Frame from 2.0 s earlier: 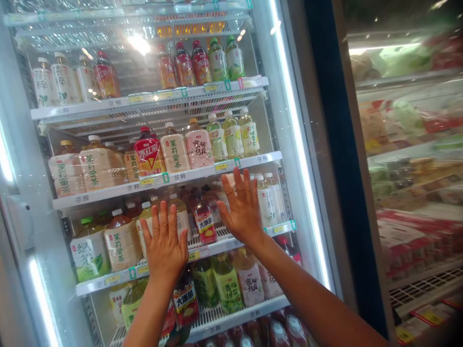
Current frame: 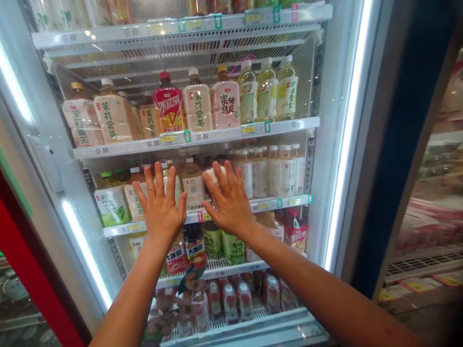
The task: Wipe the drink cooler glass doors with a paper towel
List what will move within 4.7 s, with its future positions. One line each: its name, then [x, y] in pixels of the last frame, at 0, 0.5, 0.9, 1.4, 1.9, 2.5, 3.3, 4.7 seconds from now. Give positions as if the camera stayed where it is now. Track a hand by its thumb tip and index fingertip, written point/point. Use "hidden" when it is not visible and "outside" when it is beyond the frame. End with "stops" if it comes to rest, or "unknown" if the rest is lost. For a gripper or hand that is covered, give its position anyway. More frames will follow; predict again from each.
white paper towel: [214, 177] [229, 186] [265, 178] [296, 189] [257, 219] [227, 209] [188, 216] [188, 203]
left hand: [185, 193]/[173, 167] [197, 193]/[182, 167] [224, 195]/[220, 169] [238, 190]/[235, 163] [229, 216]/[229, 193] [212, 222]/[210, 201] [172, 225]/[165, 205] [165, 205]/[150, 182]
right hand: [202, 200]/[206, 170] [215, 208]/[221, 179] [244, 200]/[259, 173] [275, 204]/[292, 182] [248, 236]/[248, 214] [221, 232]/[215, 209] [184, 242]/[174, 214] [186, 233]/[173, 202]

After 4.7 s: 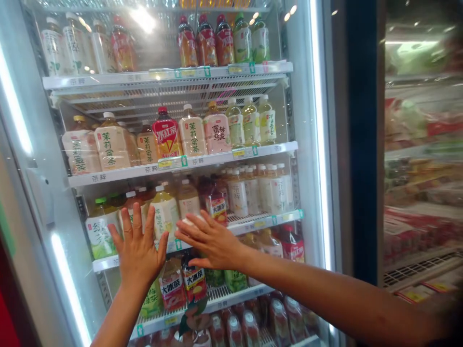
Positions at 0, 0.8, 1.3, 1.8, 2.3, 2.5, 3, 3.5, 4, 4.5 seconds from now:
white paper towel: [189, 227] [252, 152] [295, 181] [305, 162] [263, 123] [224, 143] [158, 168] [129, 149] [111, 141] [165, 155]
left hand: [166, 230]/[152, 208] [192, 205]/[180, 178] [265, 196]/[261, 167] [265, 180]/[262, 148] [214, 177]/[208, 147] [190, 175]/[188, 146] [148, 188]/[137, 158] [110, 198]/[94, 171] [100, 210]/[80, 185] [153, 203]/[138, 176]
right hand: [187, 260]/[174, 227] [232, 192]/[239, 154] [277, 207]/[288, 172] [282, 189]/[293, 153] [240, 162]/[252, 120] [211, 184]/[212, 138] [155, 209]/[139, 168] [121, 197]/[104, 157] [99, 189]/[84, 151] [146, 194]/[148, 157]

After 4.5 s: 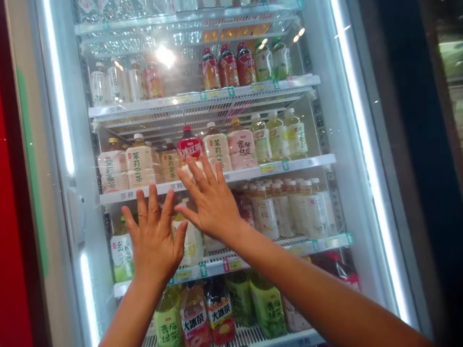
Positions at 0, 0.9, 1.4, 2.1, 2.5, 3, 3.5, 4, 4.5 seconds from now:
white paper towel: [195, 173] [303, 235] [369, 254] [342, 274] [328, 282] [287, 276] [225, 265] [187, 268] [167, 292]
left hand: [182, 224]/[170, 195] [260, 270]/[258, 242] [278, 275]/[280, 247] [281, 291]/[287, 264] unknown
right hand: [174, 213]/[179, 175] [282, 257]/[298, 227] [341, 271]/[358, 236] [321, 296]/[344, 260] [307, 297]/[326, 265] [264, 297]/[274, 267] [212, 304]/[215, 270] [173, 309]/[174, 274] [147, 331]/[147, 293]

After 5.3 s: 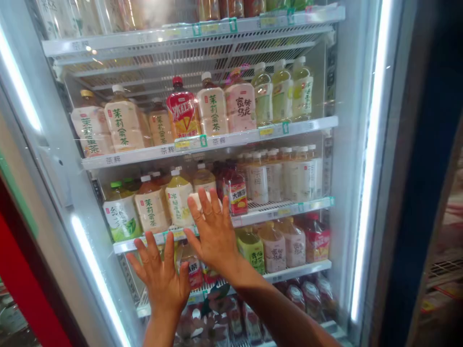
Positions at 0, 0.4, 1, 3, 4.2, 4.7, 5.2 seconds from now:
white paper towel: [202, 202] [266, 170] [295, 211] [297, 195] [275, 146] [278, 77] outside
left hand: [185, 257]/[170, 235] [220, 230]/[211, 206] [266, 215]/[265, 188] [250, 236]/[243, 205] [231, 186]/[233, 154] unknown
right hand: [187, 237]/[191, 208] [243, 204]/[262, 174] [277, 219]/[289, 194] [279, 216]/[283, 192] [257, 188]/[260, 150] [252, 115]/[253, 82] outside

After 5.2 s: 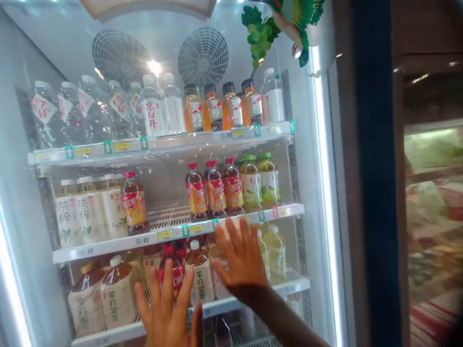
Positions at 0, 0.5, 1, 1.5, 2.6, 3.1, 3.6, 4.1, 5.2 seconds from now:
white paper towel: [233, 232] [220, 210] [164, 214] [143, 202] [268, 204] [269, 207] [270, 210] [213, 225] [280, 213]
right hand: [213, 262]/[216, 233] [203, 253]/[203, 221] [148, 269]/[141, 231] [121, 265]/[118, 219] [239, 235]/[255, 202] [274, 237]/[292, 210] [239, 237]/[255, 206] [196, 243]/[210, 214] [249, 228]/[270, 202]

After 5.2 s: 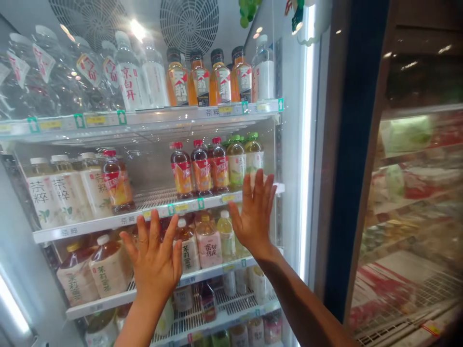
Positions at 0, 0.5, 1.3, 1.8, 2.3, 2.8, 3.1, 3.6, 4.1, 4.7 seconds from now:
white paper towel: [256, 187] [140, 199] [150, 204] [157, 206] [163, 222] [191, 234] [213, 250] [225, 255] [229, 250] [243, 252]
left hand: [177, 240]/[175, 217] [125, 236]/[108, 214] [170, 204]/[162, 178] [135, 229]/[122, 206] [136, 233]/[122, 212] [166, 264]/[161, 247] [165, 264]/[162, 246] [169, 266]/[165, 249] [192, 270]/[195, 249] [167, 284]/[164, 266]
right hand: [228, 203]/[248, 176] [125, 235]/[119, 203] [231, 175]/[254, 144] [135, 234]/[134, 202] [150, 245]/[141, 220] [181, 255]/[174, 233] [200, 266]/[195, 243] [216, 269]/[214, 248] [220, 266]/[223, 243] [217, 271]/[224, 250]

